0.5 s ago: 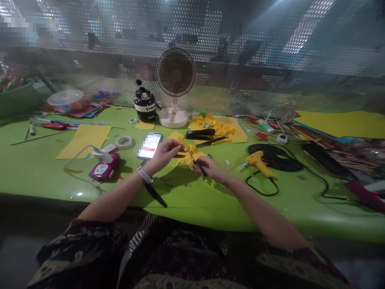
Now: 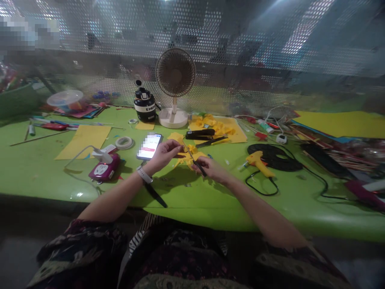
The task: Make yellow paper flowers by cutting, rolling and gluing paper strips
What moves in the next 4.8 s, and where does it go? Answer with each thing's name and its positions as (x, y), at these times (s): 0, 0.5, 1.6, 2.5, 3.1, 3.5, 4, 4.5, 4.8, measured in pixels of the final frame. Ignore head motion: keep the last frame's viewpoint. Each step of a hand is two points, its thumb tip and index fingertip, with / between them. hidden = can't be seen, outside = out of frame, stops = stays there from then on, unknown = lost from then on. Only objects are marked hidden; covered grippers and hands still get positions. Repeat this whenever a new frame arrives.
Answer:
narrow yellow paper strip: (185, 149) (185, 149) (184, 148) (185, 150) (183, 151) (183, 151) (183, 151) (181, 152) (174, 155)
left hand: (184, 147)/(181, 149) (183, 147)/(180, 149) (182, 146)/(179, 149) (184, 149)/(181, 151) (177, 143)/(188, 143) (179, 146)/(188, 145) (179, 147)/(188, 145) (178, 148)/(186, 147) (176, 149)/(180, 152)

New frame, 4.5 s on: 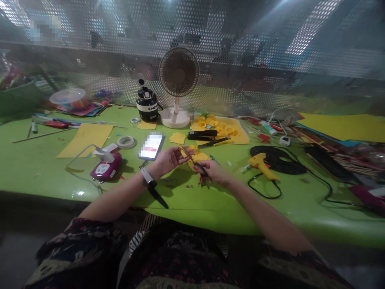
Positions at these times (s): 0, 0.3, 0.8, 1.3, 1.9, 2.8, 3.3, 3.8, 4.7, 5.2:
black-handled scissors: (194, 162) (197, 159) (196, 161) (209, 148) (206, 150) (205, 152) (205, 151) (200, 155) (197, 160) (196, 160)
narrow yellow paper strip: (183, 153) (176, 155) (182, 155) (190, 155) (196, 155) (194, 158) (194, 158) (185, 146) stops
left hand: (180, 148)/(189, 147) (178, 149)/(182, 152) (172, 154)/(172, 157) (186, 145)/(193, 145) (192, 153)/(199, 149) (192, 157)/(192, 157) (191, 157)/(191, 157) (183, 144)/(182, 145) stops
right hand: (191, 168)/(197, 172) (195, 165)/(198, 170) (192, 167)/(198, 170) (195, 160)/(201, 154) (195, 163)/(202, 152) (196, 164)/(204, 152) (196, 164)/(204, 152) (195, 162)/(199, 161) (192, 170)/(197, 167) (192, 170)/(196, 167)

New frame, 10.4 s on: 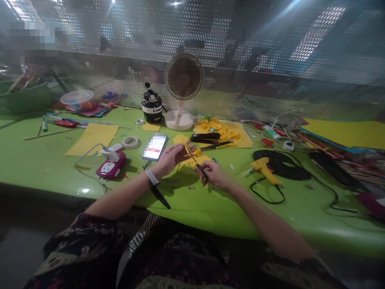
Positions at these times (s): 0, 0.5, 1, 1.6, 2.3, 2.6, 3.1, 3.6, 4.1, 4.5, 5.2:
black-handled scissors: (197, 164) (197, 163) (196, 163) (197, 162) (196, 162) (196, 163) (197, 163) (196, 163) (196, 163) (196, 163) (208, 155)
left hand: (184, 145)/(190, 143) (186, 145)/(191, 145) (188, 147)/(190, 148) (186, 147)/(190, 144) (188, 147)/(188, 150) (189, 149)/(188, 153) (188, 149)/(188, 153) (187, 148)/(187, 152) (187, 149)/(187, 153) (189, 150)/(188, 152) (183, 145)/(183, 147)
right hand: (190, 170)/(199, 172) (191, 170)/(200, 172) (191, 171)/(199, 173) (193, 168)/(199, 172) (194, 168)/(200, 172) (193, 169)/(199, 173) (194, 168)/(199, 173) (194, 168)/(199, 173) (194, 168)/(199, 174) (192, 169)/(199, 173) (202, 160)/(204, 163)

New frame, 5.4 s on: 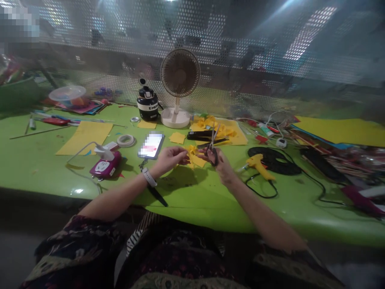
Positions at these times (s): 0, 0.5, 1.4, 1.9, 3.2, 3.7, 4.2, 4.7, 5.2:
black-handled scissors: (212, 145) (201, 152) (204, 150) (202, 158) (207, 151) (208, 150) (206, 156) (211, 167) (206, 171)
narrow yellow paper strip: (190, 153) (192, 159) (192, 161) (193, 174) (198, 164) (198, 162) (187, 163) (178, 161) (181, 161)
left hand: (188, 153)/(187, 155) (192, 159)/(192, 161) (191, 161)/(191, 164) (193, 173)/(191, 175) (196, 163)/(192, 165) (194, 161)/(192, 162) (187, 160)/(185, 161) (178, 158)/(178, 158) (179, 159)/(179, 160)
right hand: (206, 151)/(204, 151) (194, 161)/(193, 154) (196, 160)/(198, 154) (196, 165)/(201, 151) (199, 157)/(207, 145) (200, 155)/(208, 144) (200, 163)/(202, 153) (209, 175)/(206, 169) (207, 179)/(202, 176)

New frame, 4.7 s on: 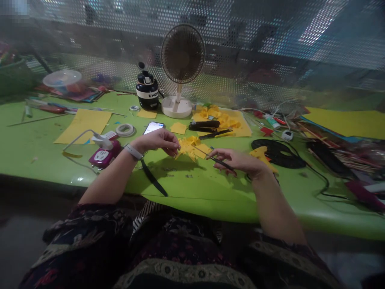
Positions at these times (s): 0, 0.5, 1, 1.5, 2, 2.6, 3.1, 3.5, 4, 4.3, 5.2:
black-handled scissors: (213, 158) (208, 162) (205, 164) stops
right hand: (211, 166)/(208, 160) (208, 171)/(204, 167) (205, 176)/(203, 170) stops

